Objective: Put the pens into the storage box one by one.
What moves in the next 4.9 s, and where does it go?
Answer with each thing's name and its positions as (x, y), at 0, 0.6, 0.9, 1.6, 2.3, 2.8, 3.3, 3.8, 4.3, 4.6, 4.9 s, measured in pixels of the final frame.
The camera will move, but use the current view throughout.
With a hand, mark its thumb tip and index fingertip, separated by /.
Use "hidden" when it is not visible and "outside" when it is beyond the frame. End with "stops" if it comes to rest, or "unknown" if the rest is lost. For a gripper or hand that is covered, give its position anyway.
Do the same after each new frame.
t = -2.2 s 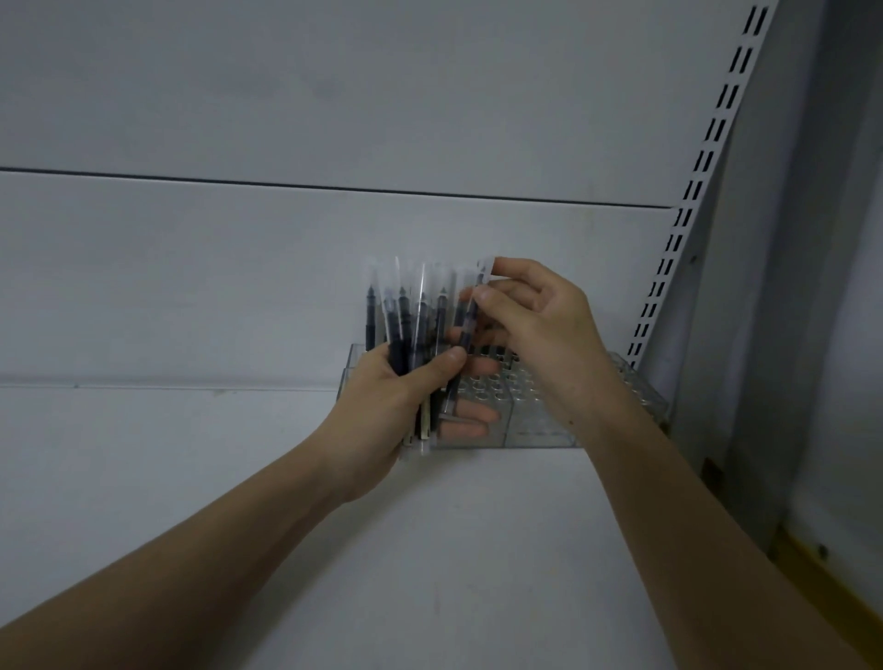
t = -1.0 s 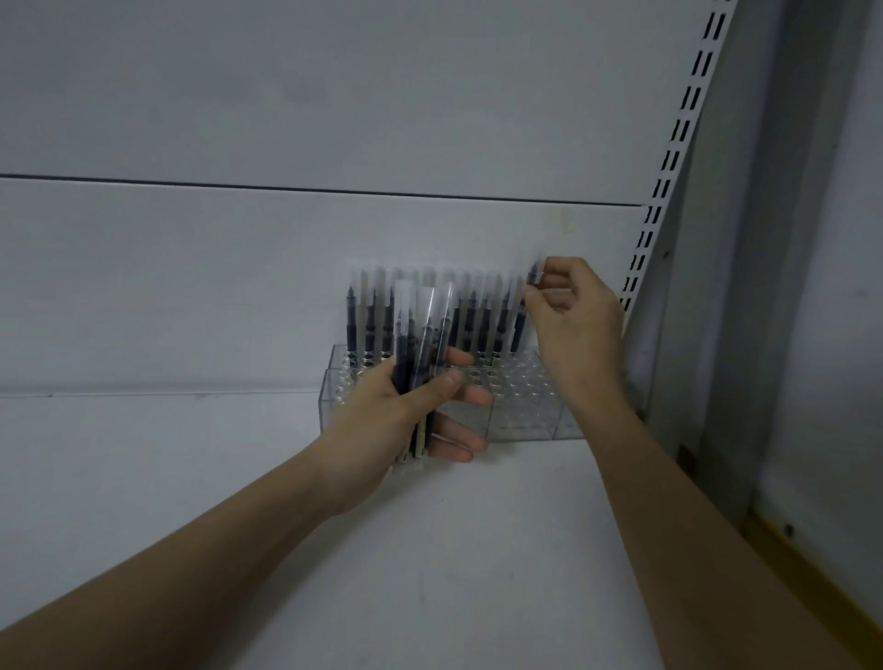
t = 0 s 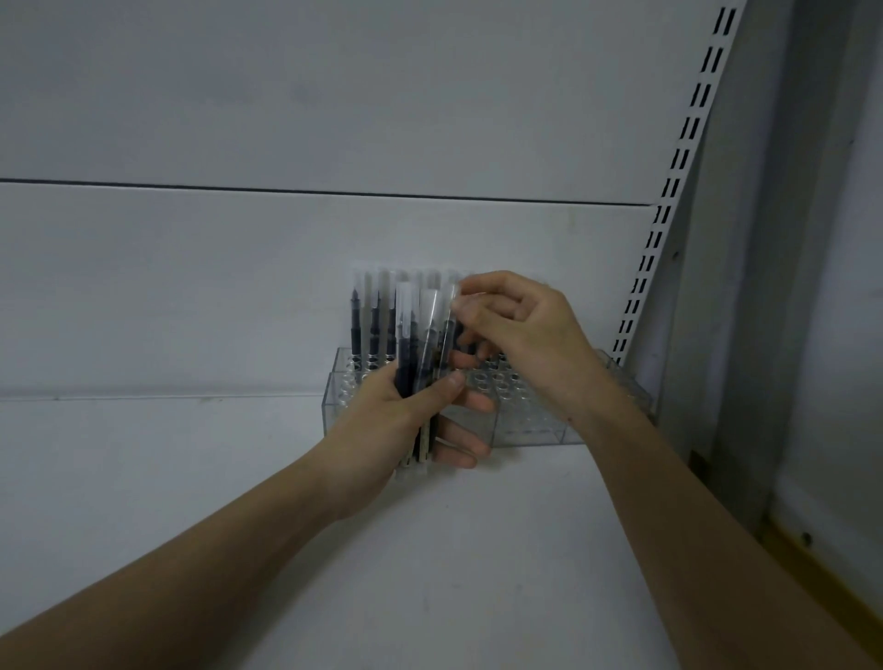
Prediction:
small bunch of black pens: (417, 370) (404, 362) (400, 360) (430, 368) (425, 369) (424, 368) (410, 360) (415, 359) stops
black pen with clear cap: (446, 345) (469, 326) (465, 330) (562, 297) (543, 323) stops
black pen with clear cap: hidden hidden hidden hidden (449, 378) (448, 377) (441, 360) (463, 326) (568, 288) (565, 303) (555, 324)
left hand: (462, 373)/(478, 361) (452, 367)/(460, 350) (450, 366)/(455, 346) (466, 360)/(473, 393) (459, 362)/(464, 370) (452, 359)/(471, 366) (443, 347)/(459, 362) (449, 358)/(461, 374) (439, 349)/(466, 345) (450, 355)/(473, 361) (445, 353)/(472, 344)
right hand: (454, 305)/(456, 293) (493, 278)/(483, 259) (477, 286)/(492, 261) (579, 258)/(595, 233) (543, 296)/(546, 285) (537, 314)/(551, 296) (447, 303)/(452, 288) (475, 286)/(470, 261) (586, 250)/(617, 206) (567, 269)/(580, 223) (564, 287)/(562, 261)

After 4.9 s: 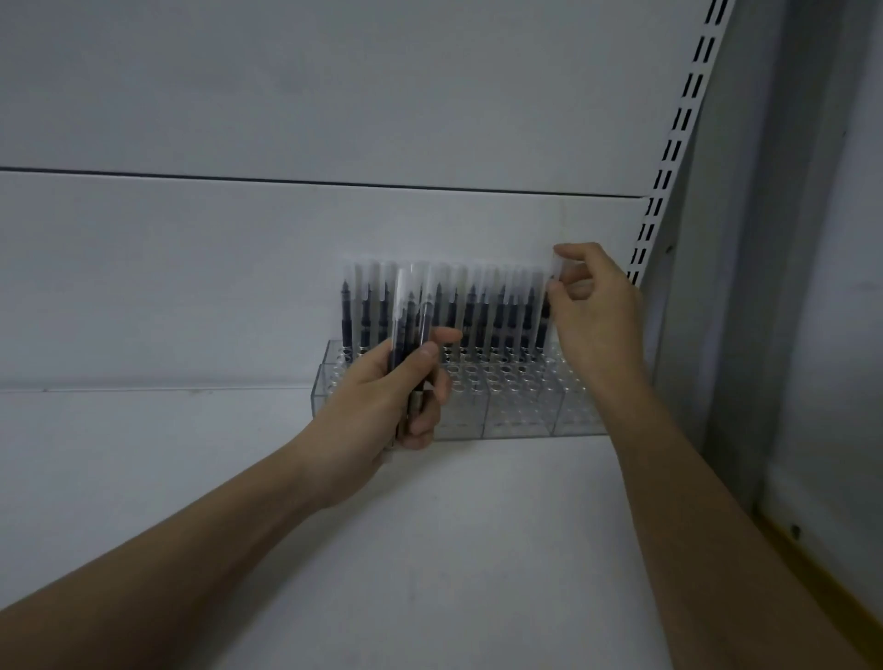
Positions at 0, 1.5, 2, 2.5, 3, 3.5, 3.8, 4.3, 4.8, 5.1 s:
small bunch of black pens: (410, 351) (464, 304) (454, 299) (459, 300) (468, 314) hidden hidden hidden hidden hidden
black pen with clear cap: hidden (506, 307) (604, 281) (569, 319) stops
black pen with clear cap: hidden hidden hidden (469, 289) (480, 306) (507, 295) (529, 281) (607, 292) (584, 322) (584, 322)
black pen with clear cap: hidden hidden hidden (450, 302) (458, 317) (468, 316) (465, 316) (470, 316) (483, 322) (492, 326)
left hand: (433, 345)/(461, 336) (498, 304)/(517, 305) (481, 292)/(488, 297) (476, 291)/(499, 271) (484, 300)/(504, 285) (496, 300)/(517, 291) (493, 301)/(513, 283) (477, 291)/(510, 301) (493, 307)/(512, 299) (512, 311)/(506, 301)
right hand: (555, 280)/(554, 254) (520, 260)/(534, 241) (625, 244)/(636, 205) (578, 277)/(572, 242) (571, 249)/(562, 234) (524, 258)/(530, 225) (559, 238)/(583, 204) (621, 258)/(640, 214) (591, 269)/(597, 246) (492, 262)/(511, 232)

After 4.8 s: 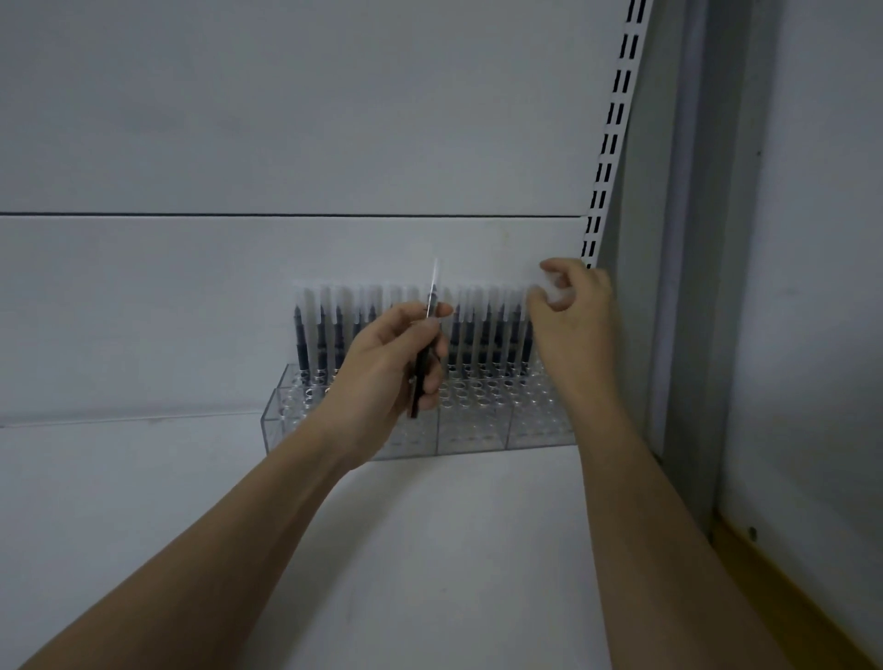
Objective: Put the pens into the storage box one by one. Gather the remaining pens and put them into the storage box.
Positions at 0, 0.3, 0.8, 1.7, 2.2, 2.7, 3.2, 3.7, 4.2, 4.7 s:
black pen with clear cap: (425, 340) (434, 344) (552, 298) (542, 327) hidden hidden hidden hidden hidden hidden
left hand: (434, 326)/(452, 317) (451, 329)/(447, 319) (481, 409)/(477, 356) (481, 406)/(475, 357) (385, 416)/(367, 388) unknown
right hand: (534, 285)/(539, 263) (428, 283)/(448, 254) (568, 256)/(583, 225) (553, 280)/(554, 259) (399, 376)/(404, 355) unknown

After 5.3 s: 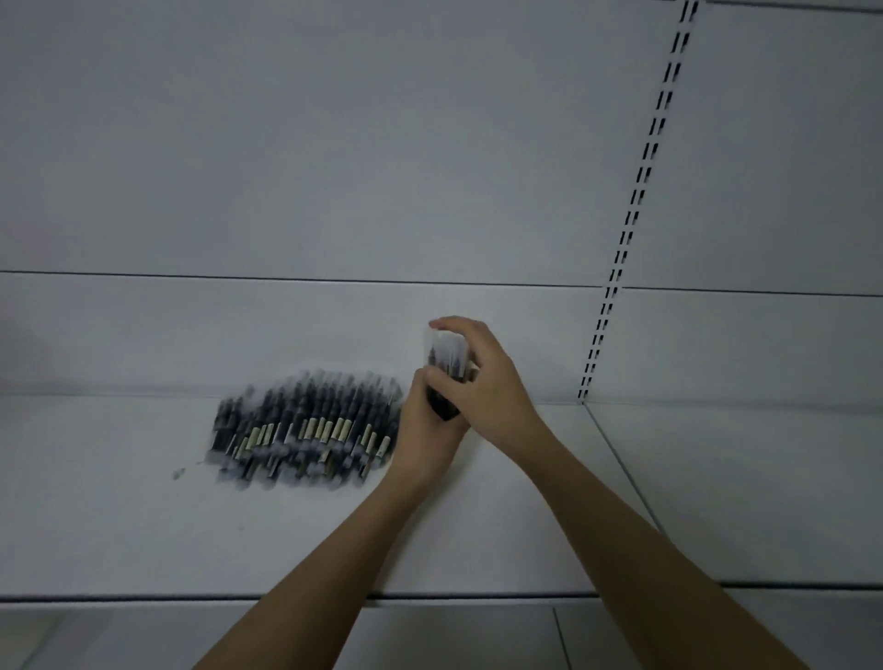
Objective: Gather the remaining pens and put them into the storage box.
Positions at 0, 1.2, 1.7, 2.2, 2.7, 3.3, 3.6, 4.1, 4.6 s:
large bunch of black pens: (446, 376) outside outside outside outside outside outside outside outside
left hand: (473, 402)/(460, 381) outside outside outside outside outside outside outside outside
right hand: (428, 366)/(433, 320) outside outside outside outside outside outside outside outside

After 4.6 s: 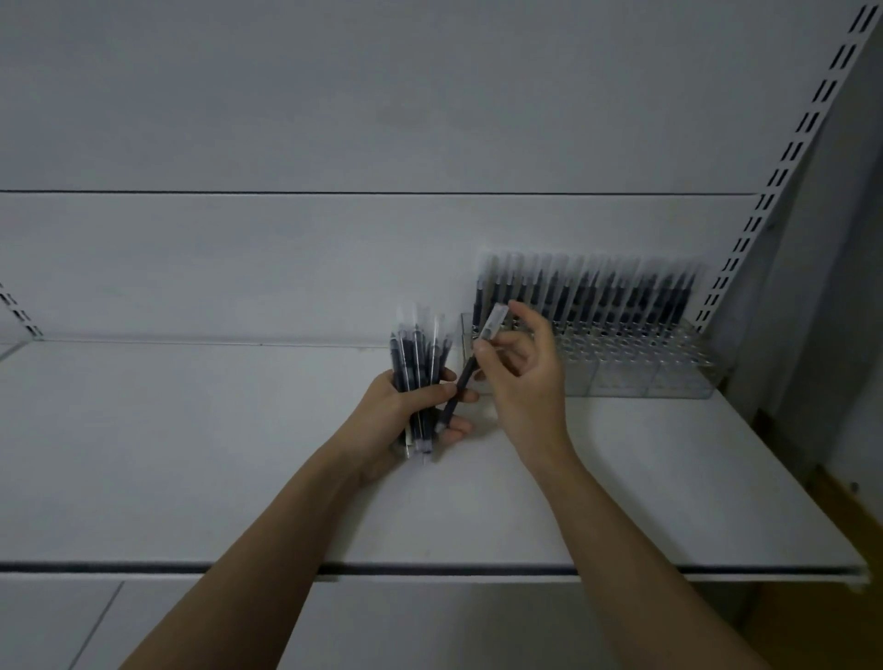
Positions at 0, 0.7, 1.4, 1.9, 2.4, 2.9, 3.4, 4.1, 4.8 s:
large bunch of black pens: (418, 383) (412, 375) (401, 372) (418, 387) (424, 392) (418, 385) (420, 385) (421, 387) (459, 392)
black pen with clear cap: (469, 370) (509, 283) (492, 303) stops
black pen with clear cap: hidden hidden (431, 360) (454, 385) (469, 378) (508, 320) (528, 275) (511, 301) (506, 300)
left hand: (454, 391)/(458, 385) (441, 375)/(444, 371) (432, 372)/(435, 362) (453, 391)/(460, 377) (460, 404)/(462, 392) (449, 386)/(448, 381) (452, 389)/(450, 383) (453, 392)/(451, 379) (492, 392)/(502, 381)
right hand: (479, 342)/(506, 303) (514, 259)/(530, 219) (494, 279)/(494, 250) (451, 356)/(474, 320) (474, 354)/(488, 311) (521, 293)/(541, 258) (544, 245)/(551, 203) (521, 283)/(518, 249) (500, 339)/(499, 319)

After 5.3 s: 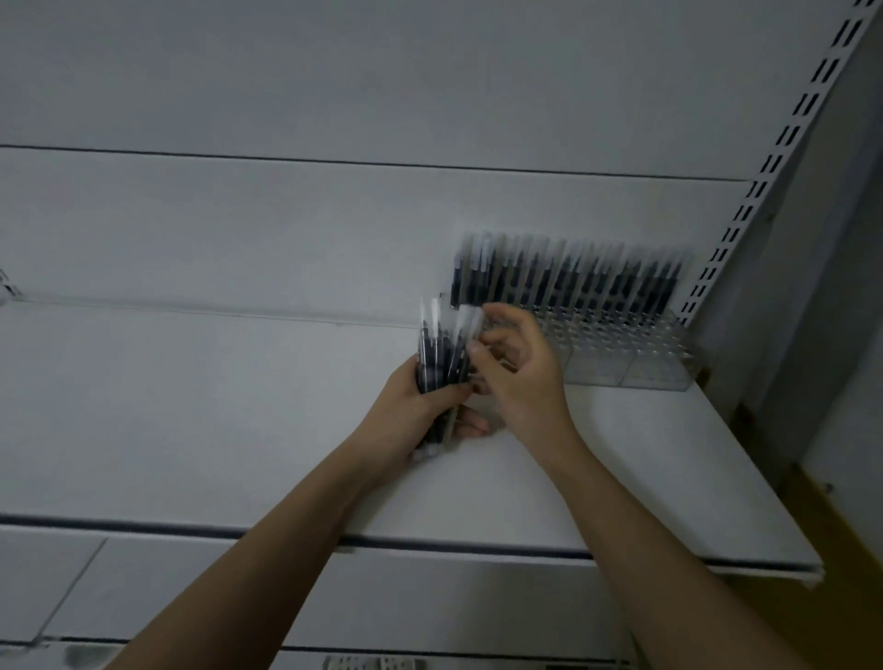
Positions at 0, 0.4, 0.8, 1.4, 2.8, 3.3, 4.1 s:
black pen with clear cap: (462, 370) (476, 366) (495, 331) (512, 255) (497, 285) stops
black pen with clear cap: hidden hidden hidden hidden (469, 375) (482, 372) (527, 262)
left hand: (469, 385)/(474, 367) (466, 388)/(473, 370) (455, 377)/(451, 364) (460, 380)/(454, 361) (476, 393)/(482, 380) (468, 394)/(474, 380) (466, 386)/(464, 373)
right hand: (469, 343)/(480, 309) (479, 343)/(504, 306) (503, 306)/(526, 271) (516, 233)/(524, 189) (479, 348)/(501, 323) (497, 352)/(519, 321) (533, 235)/(550, 202)

